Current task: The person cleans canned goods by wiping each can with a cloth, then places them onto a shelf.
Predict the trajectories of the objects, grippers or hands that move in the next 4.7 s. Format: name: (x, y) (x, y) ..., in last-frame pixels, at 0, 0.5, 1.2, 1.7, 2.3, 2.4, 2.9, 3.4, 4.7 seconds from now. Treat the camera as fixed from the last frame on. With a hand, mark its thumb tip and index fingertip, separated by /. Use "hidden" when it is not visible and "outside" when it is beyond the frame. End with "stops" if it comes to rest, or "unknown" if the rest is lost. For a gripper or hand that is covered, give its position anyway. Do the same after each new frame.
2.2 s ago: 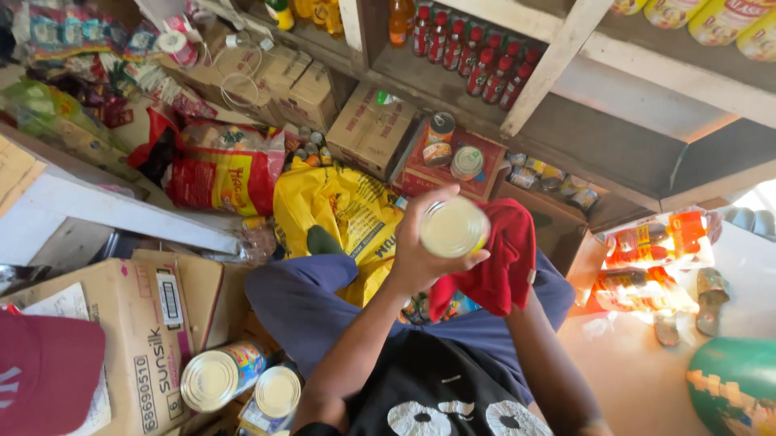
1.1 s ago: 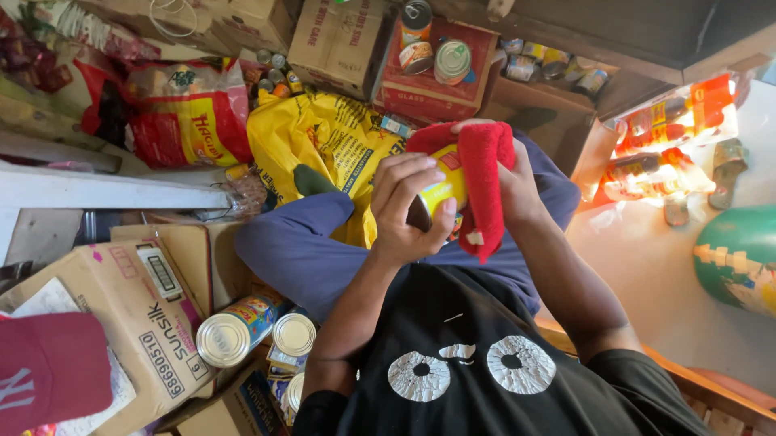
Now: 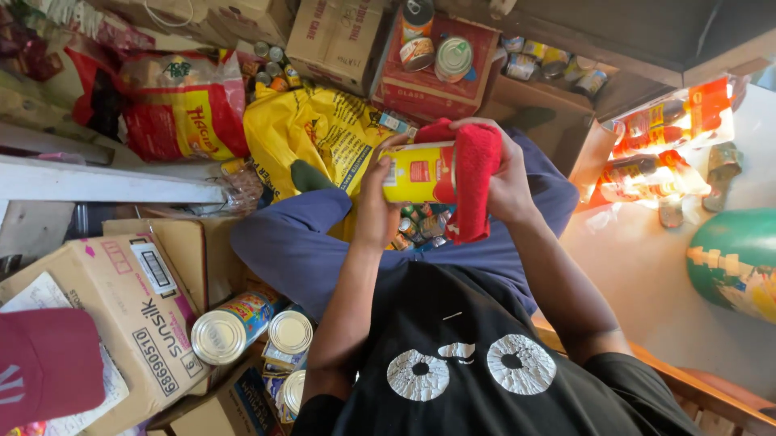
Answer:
yellow and red Alaska milk can: (420, 173) (417, 171) (412, 164) (415, 176) (416, 178) (412, 174) (414, 172) (430, 188) (449, 165)
red cloth: (474, 178) (465, 189) (441, 191) (457, 177) (458, 178) (458, 182) (474, 162) (460, 179) (501, 153)
left hand: (382, 160)/(399, 137) (388, 149)/(404, 140) (381, 144)/(399, 135) (386, 153)/(395, 142) (391, 159)/(399, 146) (387, 152)/(394, 140) (389, 153)/(393, 142) (416, 180)/(423, 148) (437, 167)/(421, 148)
right hand: (446, 172)/(455, 129) (450, 186)/(451, 133) (433, 217)/(433, 172) (466, 164)/(470, 144) (464, 166)/(471, 144) (465, 175)/(472, 152) (486, 146)/(495, 127) (449, 178)/(447, 153) (496, 148)/(468, 122)

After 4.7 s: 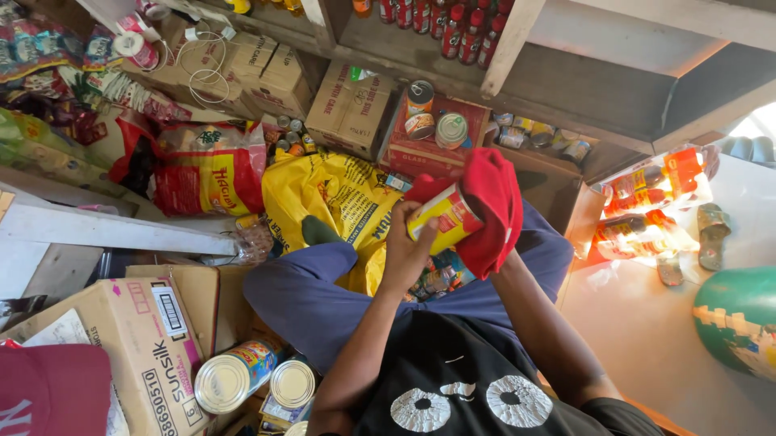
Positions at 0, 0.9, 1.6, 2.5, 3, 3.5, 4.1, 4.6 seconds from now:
yellow and red Alaska milk can: (444, 219) (387, 174) (388, 185) (433, 220) (380, 222) (398, 219) (423, 215) (436, 204)
red cloth: (490, 208) (487, 206) (415, 200) (476, 173) (481, 222) (466, 210) (474, 223) (469, 240)
left hand: (433, 220)/(419, 204) (354, 181)/(395, 173) (387, 193)/(384, 170) (438, 221)/(413, 177) (377, 212)/(365, 191) (447, 224)/(436, 195) (423, 212)/(409, 176) (449, 215)/(419, 163)
right hand: (485, 204)/(459, 182) (500, 202)/(521, 180) (426, 220)/(426, 199) (490, 171)/(467, 154) (481, 198)/(484, 186) (475, 203)/(472, 167) (490, 227)/(491, 177) (482, 261)/(491, 206)

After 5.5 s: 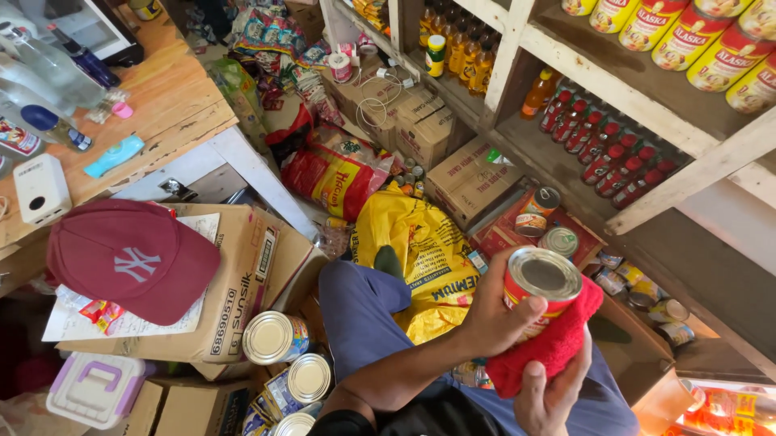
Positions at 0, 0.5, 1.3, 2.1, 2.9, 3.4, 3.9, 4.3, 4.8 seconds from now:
yellow and red Alaska milk can: (540, 294) (533, 292) (530, 281) (521, 276) (520, 280) (524, 278) (520, 282) (536, 270) (605, 278)
red cloth: (548, 344) (558, 334) (552, 332) (528, 340) (511, 353) (503, 354) (513, 351) (524, 355) (560, 355)
left hand: (542, 305)/(535, 254) (538, 284)/(534, 255) (516, 258)/(525, 253) (505, 256)/(513, 249) (512, 262)/(513, 248) (516, 261)/(518, 249) (516, 267)/(511, 253) (556, 276)/(541, 244) (606, 312)/(596, 234)
right hand: (541, 368)/(582, 322) (538, 372)/(589, 333) (534, 330)/(561, 329) (527, 341)/(549, 326) (509, 345)/(526, 328) (510, 341)/(526, 323) (528, 330)/(539, 314) (538, 332)/(537, 311) (591, 319)/(597, 289)

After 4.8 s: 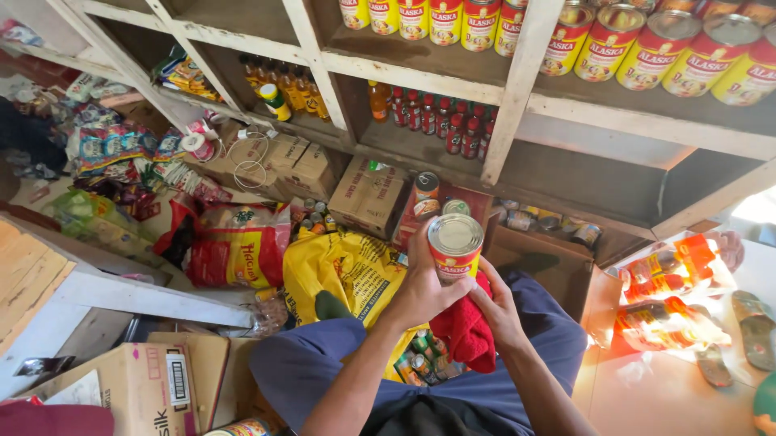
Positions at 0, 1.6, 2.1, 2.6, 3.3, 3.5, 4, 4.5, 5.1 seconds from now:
red cloth: (466, 327) (542, 330) (554, 329) (542, 362) (529, 391) (526, 386) stops
right hand: (471, 284)/(468, 254) (559, 314)/(564, 299) (569, 311)/(571, 295) (559, 331)/(552, 318) (536, 361)/(531, 347) (532, 360)/(527, 347) (528, 352)/(524, 350) (531, 358)/(527, 354) (533, 359)/(528, 354)

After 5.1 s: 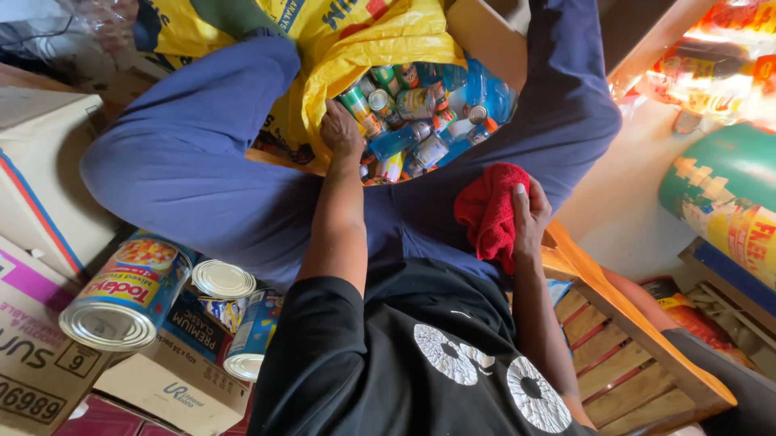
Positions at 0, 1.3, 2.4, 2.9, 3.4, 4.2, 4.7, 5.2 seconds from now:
red cloth: (491, 212) (521, 187) (548, 194) (566, 258) (508, 263) (581, 242) (655, 275) (624, 221)
yellow and red Alaska milk can: hidden (455, 161) (491, 244) (489, 262) (593, 293) (490, 269) (520, 195) (502, 194)
left hand: (348, 112)/(334, 106) (438, 185)/(469, 141) (465, 277)/(487, 170) (496, 318)/(504, 160) (562, 338)/(611, 238) (523, 262)/(533, 132) (497, 173)/(500, 76) (479, 120)/(476, 68)
right hand: (520, 186)/(514, 174) (531, 192)/(559, 137) (577, 249)/(577, 170) (610, 337)/(610, 224) (627, 222)/(588, 147) (559, 319)/(585, 238) (488, 302)/(535, 370) (540, 248)/(612, 252)

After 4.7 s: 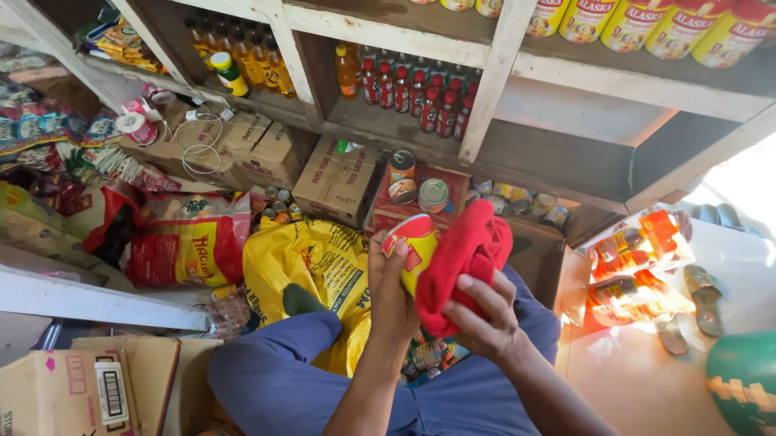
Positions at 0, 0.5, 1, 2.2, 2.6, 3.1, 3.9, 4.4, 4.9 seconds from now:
red cloth: (463, 264) (473, 269) (446, 299) (426, 312) (430, 324) (463, 294) (430, 290) (434, 310) (436, 318)
yellow and red Alaska milk can: (413, 252) (415, 260) (416, 252) (399, 253) (403, 256) (424, 282) (408, 298) (414, 311) (421, 315)
left hand: (399, 242)/(397, 227) (395, 236)/(395, 230) (381, 236)/(383, 239) (377, 239)/(368, 241) (383, 238)/(372, 239) (421, 259)/(400, 237) (435, 315)/(414, 264) (434, 332)/(412, 278) (440, 324)/(425, 275)
right hand: (432, 310)/(441, 306) (456, 296)/(473, 280) (437, 320)/(441, 297) (424, 305)/(427, 289) (434, 307)/(435, 291) (458, 281)/(456, 261) (430, 302)/(427, 283) (432, 313)/(432, 295) (431, 314)/(430, 293)

